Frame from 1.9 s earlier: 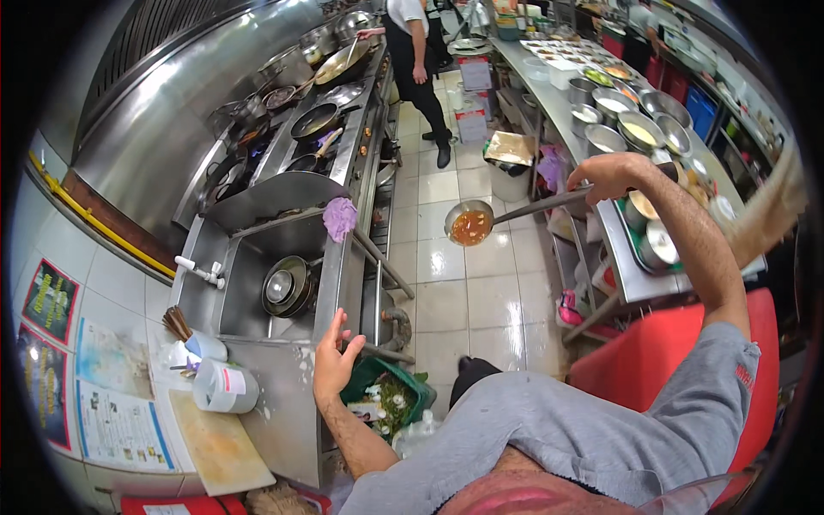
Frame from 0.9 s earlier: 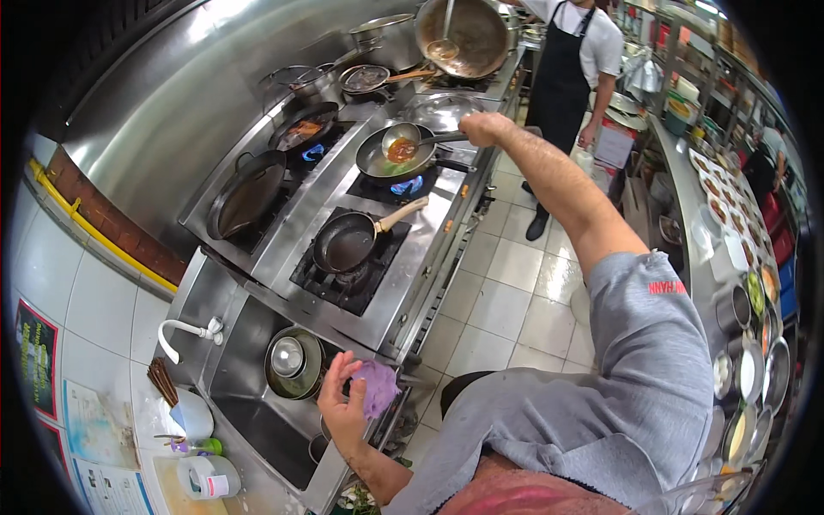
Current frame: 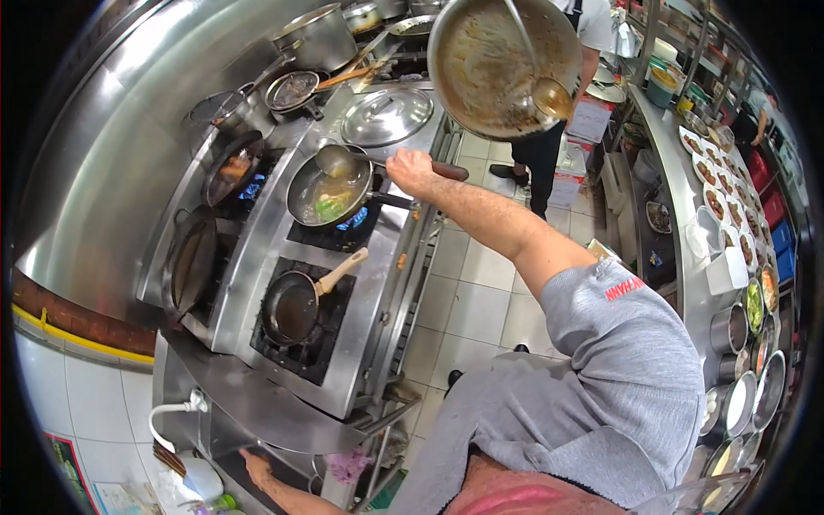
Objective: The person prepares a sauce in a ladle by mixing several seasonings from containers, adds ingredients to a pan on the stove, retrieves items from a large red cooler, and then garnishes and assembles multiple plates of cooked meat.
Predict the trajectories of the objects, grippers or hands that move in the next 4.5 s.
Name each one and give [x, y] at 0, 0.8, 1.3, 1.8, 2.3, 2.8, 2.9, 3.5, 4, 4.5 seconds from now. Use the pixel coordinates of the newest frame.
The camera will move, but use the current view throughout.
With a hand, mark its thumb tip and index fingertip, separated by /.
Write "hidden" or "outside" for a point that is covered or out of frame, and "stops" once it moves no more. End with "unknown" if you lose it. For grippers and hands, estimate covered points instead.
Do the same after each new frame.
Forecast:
long-handled steel ladle: [381, 164] [379, 152] [387, 156] [392, 156] [400, 145] [418, 134] [418, 134] hidden hidden hidden
left hand: [257, 454]/[235, 452] [274, 291]/[245, 285] [306, 232]/[288, 223] [311, 208]/[300, 197] [333, 181]/[320, 167] [340, 134]/[338, 118] [413, 86]/[411, 67] [551, 55]/[564, 44] [592, 82]/[599, 74] [626, 85]/[629, 77]
right hand: [399, 173]/[401, 169] [419, 154]/[405, 146] [418, 142]/[414, 141] [426, 149]/[417, 142] [445, 141]/[433, 128] [559, 187]/[557, 171] [583, 212]/[581, 197] [606, 216]/[613, 209] [633, 172]/[639, 168] [668, 132]/[671, 130]

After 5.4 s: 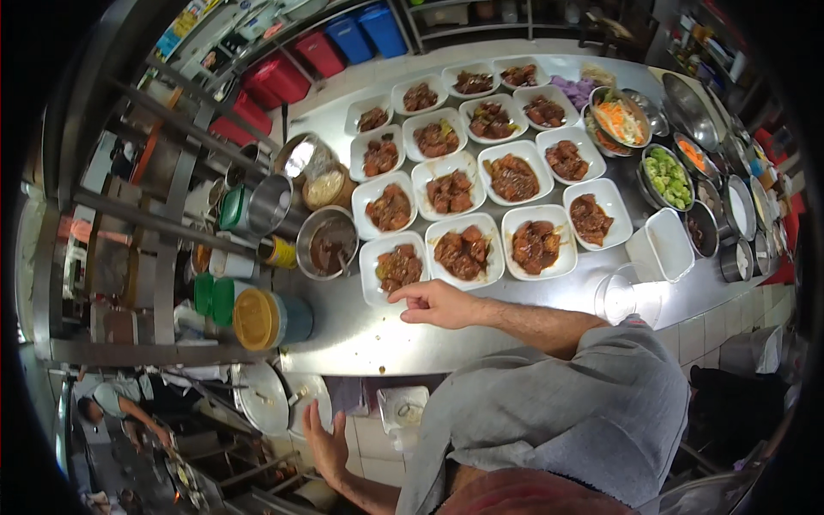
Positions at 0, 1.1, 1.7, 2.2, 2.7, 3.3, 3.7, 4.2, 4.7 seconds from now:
left hand: [343, 417]/[315, 402] [397, 440]/[395, 441] [396, 432]/[391, 433] [416, 451]/[413, 453] [411, 443]/[405, 442] [388, 440]/[394, 441] [397, 438]/[398, 439] [402, 445]/[402, 447] [385, 426]/[384, 427]
right hand: [406, 323]/[393, 306] [402, 343]/[390, 329] [393, 337]/[379, 324] [393, 367]/[379, 359] [407, 368]/[382, 358] [404, 375]/[395, 368] [335, 286]/[340, 290] [336, 274]/[342, 272] [331, 303]/[334, 303]

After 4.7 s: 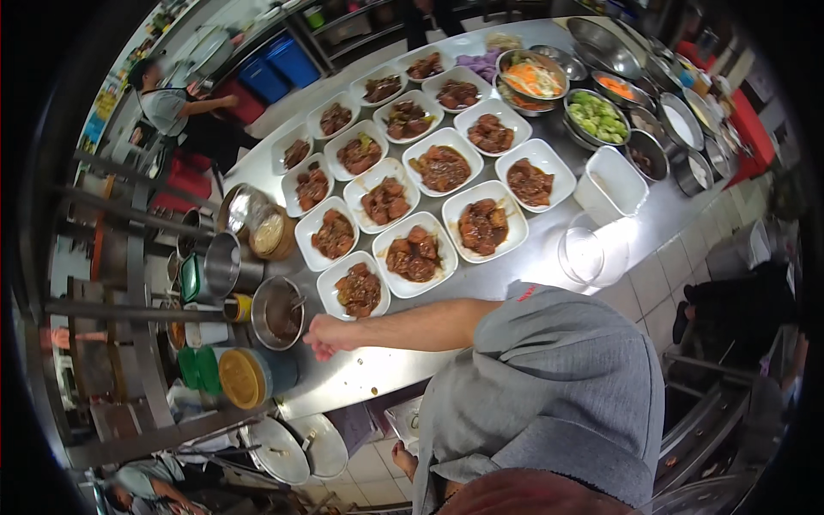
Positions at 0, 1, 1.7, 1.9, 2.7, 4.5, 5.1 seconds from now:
left hand: [400, 441]/[400, 441] [410, 442]/[407, 442] [424, 446]/[422, 446] [423, 446]/[422, 446] [426, 434]/[427, 433] [362, 376]/[357, 364] [301, 327]/[306, 323]
right hand: [307, 337]/[310, 337] [400, 346]/[396, 346] [390, 353]/[388, 353] [391, 350]/[388, 352] [407, 328]/[405, 330] [421, 278]/[419, 272] [388, 293]/[389, 296]

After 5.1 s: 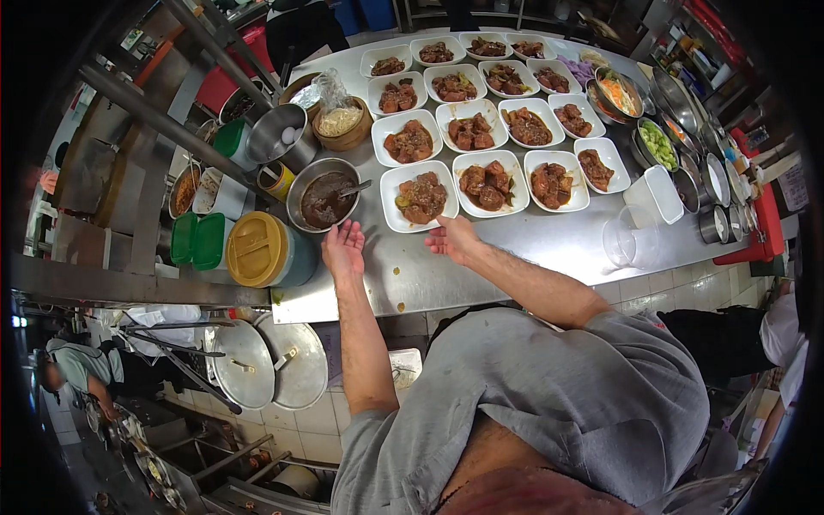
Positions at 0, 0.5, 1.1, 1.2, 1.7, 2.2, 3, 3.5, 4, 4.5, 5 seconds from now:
white square dish of braised meat: [420, 197] [402, 199] stops
left hand: [333, 226]/[338, 226] [326, 224]/[330, 224] [336, 311]/[333, 312] [333, 327]/[330, 328] [336, 307]/[333, 307] [342, 276]/[340, 276] [393, 284]/[389, 287] [401, 304]/[393, 306] [413, 298]/[402, 299] [422, 306]/[411, 305] [425, 300]/[413, 299]
right hand: [439, 217]/[436, 222] [420, 231]/[418, 238] [356, 139]/[352, 132] [350, 139]/[348, 134] [343, 156]/[342, 154] [434, 132]/[418, 124] [588, 24]/[582, 18] [559, 23]/[553, 18] [555, 32]/[551, 28] [562, 41]/[558, 37] [544, 52]/[539, 48]

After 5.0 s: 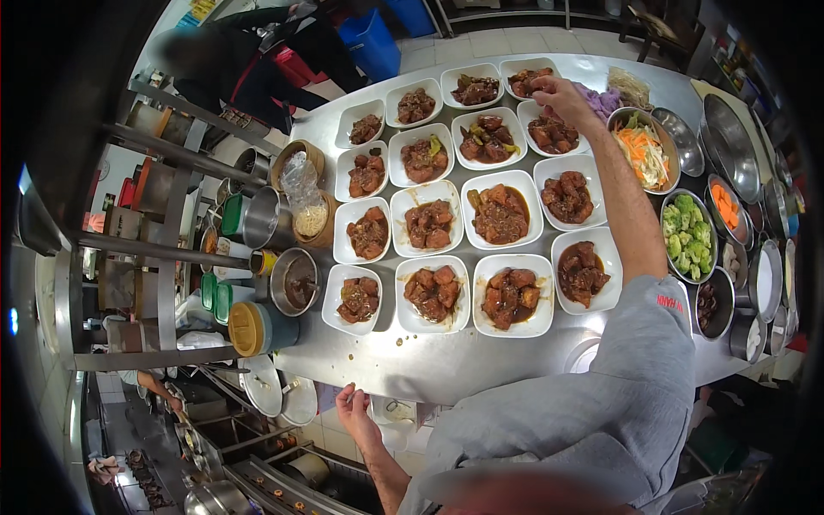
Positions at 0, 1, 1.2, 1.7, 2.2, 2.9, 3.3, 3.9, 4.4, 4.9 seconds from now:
left hand: [360, 393]/[352, 389] [363, 400]/[354, 397] [363, 402]/[354, 399] [365, 390]/[355, 385] [368, 381]/[357, 375] [370, 382]/[360, 375] [367, 378]/[362, 375] [373, 394]/[372, 387] [399, 392]/[399, 381] [408, 382]/[411, 372]
right hand: [534, 94]/[530, 87] [443, 114]/[436, 105] [448, 107]/[440, 98] [541, 89]/[535, 79] [582, 93]/[576, 82] [568, 85]/[562, 76] [585, 93]/[580, 80] [551, 110]/[544, 96] [608, 258]/[600, 232] [648, 380]/[660, 363]

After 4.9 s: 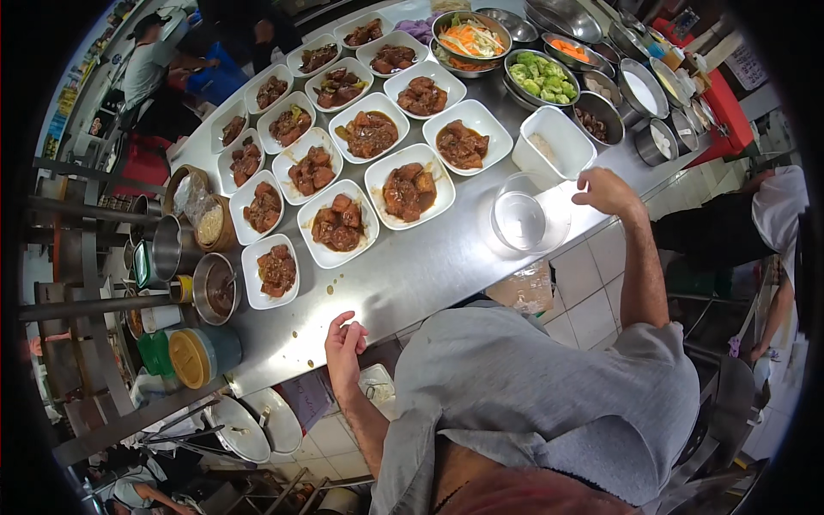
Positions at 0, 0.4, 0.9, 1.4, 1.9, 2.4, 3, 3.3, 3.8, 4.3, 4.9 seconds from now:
left hand: [355, 324]/[353, 315] [348, 323]/[345, 315] [318, 322]/[314, 319] [296, 295]/[295, 295] [304, 307]/[304, 300] [304, 294]/[303, 289] [274, 277]/[275, 272] [280, 252]/[282, 247] [287, 244]/[291, 236] [329, 226]/[333, 218] [446, 218]/[434, 216]
right hand: [576, 201]/[579, 185] [539, 200]/[535, 196] [533, 197]/[529, 192] [554, 194]/[551, 188] [547, 192]/[545, 187] [523, 214]/[518, 191] [428, 366]/[412, 315] [417, 360]/[410, 312] [448, 359]/[450, 347] [509, 334]/[507, 321] [561, 186]/[566, 170]

